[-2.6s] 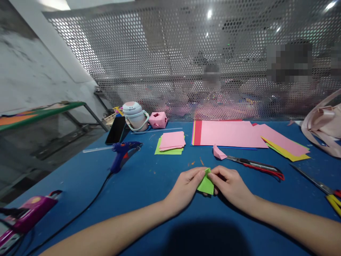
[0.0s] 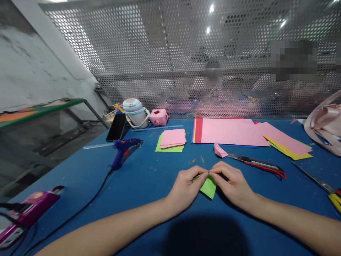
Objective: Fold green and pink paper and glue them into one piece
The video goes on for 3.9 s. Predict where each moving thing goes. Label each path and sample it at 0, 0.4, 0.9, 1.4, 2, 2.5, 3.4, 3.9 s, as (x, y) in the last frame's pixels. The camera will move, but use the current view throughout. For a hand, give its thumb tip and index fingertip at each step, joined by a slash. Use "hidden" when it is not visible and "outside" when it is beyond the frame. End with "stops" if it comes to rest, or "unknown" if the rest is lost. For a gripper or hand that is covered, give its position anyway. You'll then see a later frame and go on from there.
green folded paper: (208, 186) (209, 179) (209, 185) (209, 184) (205, 176) (207, 182) (207, 186) (205, 180)
left hand: (207, 174)/(210, 177) (204, 168)/(208, 171) (206, 171)/(212, 172) (204, 169)/(211, 170) (203, 169)/(209, 162) (203, 174)/(211, 167) (203, 178)/(211, 168) (203, 176)/(208, 166)
right hand: (211, 173)/(210, 179) (214, 166)/(213, 172) (211, 172)/(209, 176) (211, 171)/(209, 177) (212, 172)/(211, 184) (211, 172)/(217, 185) (209, 178)/(200, 174) (209, 178)/(204, 174)

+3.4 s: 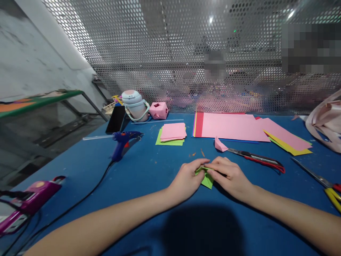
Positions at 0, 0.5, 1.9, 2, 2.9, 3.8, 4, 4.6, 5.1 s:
green folded paper: (207, 178) (205, 173) (206, 168) (205, 167) (205, 161) (221, 146) (216, 154) (214, 167) (212, 170)
pink folded paper: (220, 146) (220, 146) (220, 146) (218, 144) (209, 150) (202, 159) (202, 160) (209, 174) (205, 169)
left hand: (203, 171)/(211, 162) (203, 169)/(208, 160) (203, 159)/(209, 159) (202, 157)/(207, 157) (200, 153)/(206, 156) (198, 155)/(202, 157) (200, 154)/(198, 150) (207, 168)/(210, 166) (204, 160)/(204, 160)
right hand: (209, 171)/(201, 167) (209, 171)/(204, 167) (216, 157)/(214, 167) (221, 150)/(217, 149) (213, 164)/(209, 161) (225, 145)/(223, 147) (222, 150)/(221, 152) (213, 163)/(211, 165) (211, 161)/(209, 163)

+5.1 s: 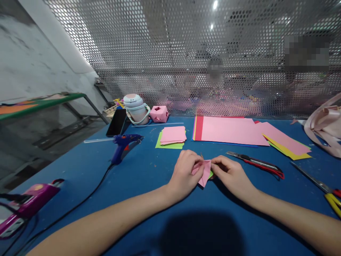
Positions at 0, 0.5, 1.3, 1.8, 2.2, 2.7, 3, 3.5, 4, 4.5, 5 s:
green folded paper: (211, 174) (204, 175) (203, 165) (202, 165) (201, 181) (200, 177) (200, 179) (202, 184) (202, 185) (202, 181) (206, 177)
left hand: (203, 164)/(203, 164) (205, 161)/(210, 162) (206, 167)/(213, 168) (203, 167)/(208, 167) (202, 169)/(205, 172) (202, 160)/(202, 164) (203, 162)/(208, 159) (204, 168)/(209, 169) (204, 168)/(210, 171) (204, 166)/(209, 164) (206, 171)/(213, 172)
right hand: (211, 165)/(208, 167) (212, 167)/(206, 165) (213, 167)/(208, 168) (209, 168)/(209, 171) (209, 168)/(208, 171) (211, 165)/(211, 170) (211, 166)/(212, 171) (210, 166)/(208, 170) (210, 166)/(209, 168) (209, 169)/(218, 178) (210, 172)/(215, 179)

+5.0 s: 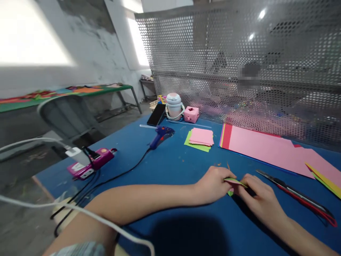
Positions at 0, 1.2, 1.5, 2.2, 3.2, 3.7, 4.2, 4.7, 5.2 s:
green folded paper: (231, 189) (197, 223) outside (141, 140) (195, 173) (196, 178) (194, 182) (195, 183) (193, 185)
pink folded paper: (233, 183) (188, 210) (166, 247) (131, 137) (189, 167) (191, 171) (189, 175) stops
blue hot glue gun: (162, 133) (163, 132) (165, 131) (181, 134) (216, 168) (217, 171) (216, 177) (213, 174) (216, 172)
left hand: (232, 182)/(239, 186) (178, 199)/(192, 198) (157, 228)/(174, 230) (128, 139)/(135, 136) (187, 171)/(191, 166) (187, 174)/(192, 170) (185, 179)/(191, 175) (186, 180)/(192, 176) (185, 182)/(192, 179)
right hand: (238, 185)/(241, 194) (163, 138)/(168, 136) (165, 136)/(170, 134) (173, 134)/(176, 132) (217, 179)/(219, 193) (218, 183)/(222, 199) (219, 192)/(219, 198) (215, 187)/(216, 193) (218, 183)/(218, 190)

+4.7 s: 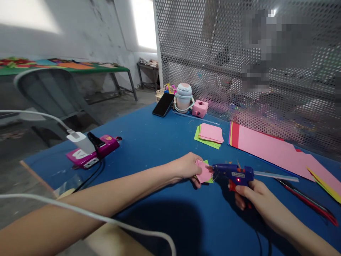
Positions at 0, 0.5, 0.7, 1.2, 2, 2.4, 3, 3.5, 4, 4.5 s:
green folded paper: (210, 180) (208, 182) (208, 183) (209, 185) (209, 185) (209, 184) (210, 184) (210, 185) (210, 184) (210, 188)
blue hot glue gun: (237, 174) (241, 172) (241, 173) (240, 172) (242, 173) (242, 173) (242, 171) (242, 172) (243, 170) (244, 169)
left hand: (200, 176)/(207, 173) (200, 178)/(207, 176) (200, 178)/(207, 177) (201, 179)/(210, 178) (201, 177)/(209, 177) (200, 176)/(210, 177) (201, 173)/(211, 174) (200, 174)/(213, 174) (201, 173)/(211, 173) (202, 175)/(214, 177)
right hand: (234, 185)/(232, 191) (237, 182)/(234, 189) (238, 184)/(237, 193) (236, 182)/(235, 190) (238, 183)/(235, 190) (239, 183)/(236, 188) (238, 181)/(237, 187) (239, 182)/(237, 189) (239, 180)/(238, 188) (241, 179)/(238, 186)

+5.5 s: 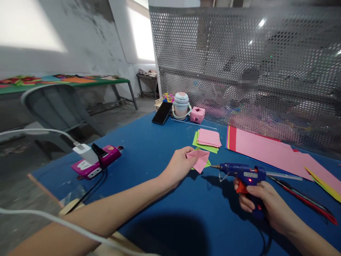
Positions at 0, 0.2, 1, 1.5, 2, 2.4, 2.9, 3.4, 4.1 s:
green folded paper: (206, 164) (207, 166) (207, 168) (207, 169) (207, 169) (208, 168) (207, 167) (210, 166) (230, 197)
pink folded paper: (200, 160) (201, 163) (202, 164) (202, 165) (202, 165) (202, 165) (201, 164) (203, 162) (221, 190)
blue hot glue gun: (246, 174) (244, 174) (243, 172) (244, 172) (242, 175) (241, 177) (241, 175) (233, 162) (228, 162)
left hand: (198, 158)/(199, 158) (197, 160)/(199, 162) (197, 160)/(200, 162) (196, 162)/(199, 164) (196, 161)/(197, 164) (196, 161)/(198, 165) (196, 162)/(196, 163) (204, 159)/(199, 162) (218, 185)/(214, 186)
right hand: (242, 183)/(236, 191) (241, 184)/(237, 193) (241, 182)/(238, 191) (241, 181)/(239, 190) (238, 185)/(237, 192) (237, 187)/(237, 194) (239, 186)/(238, 193) (230, 169)/(228, 173) (243, 195)/(242, 187)

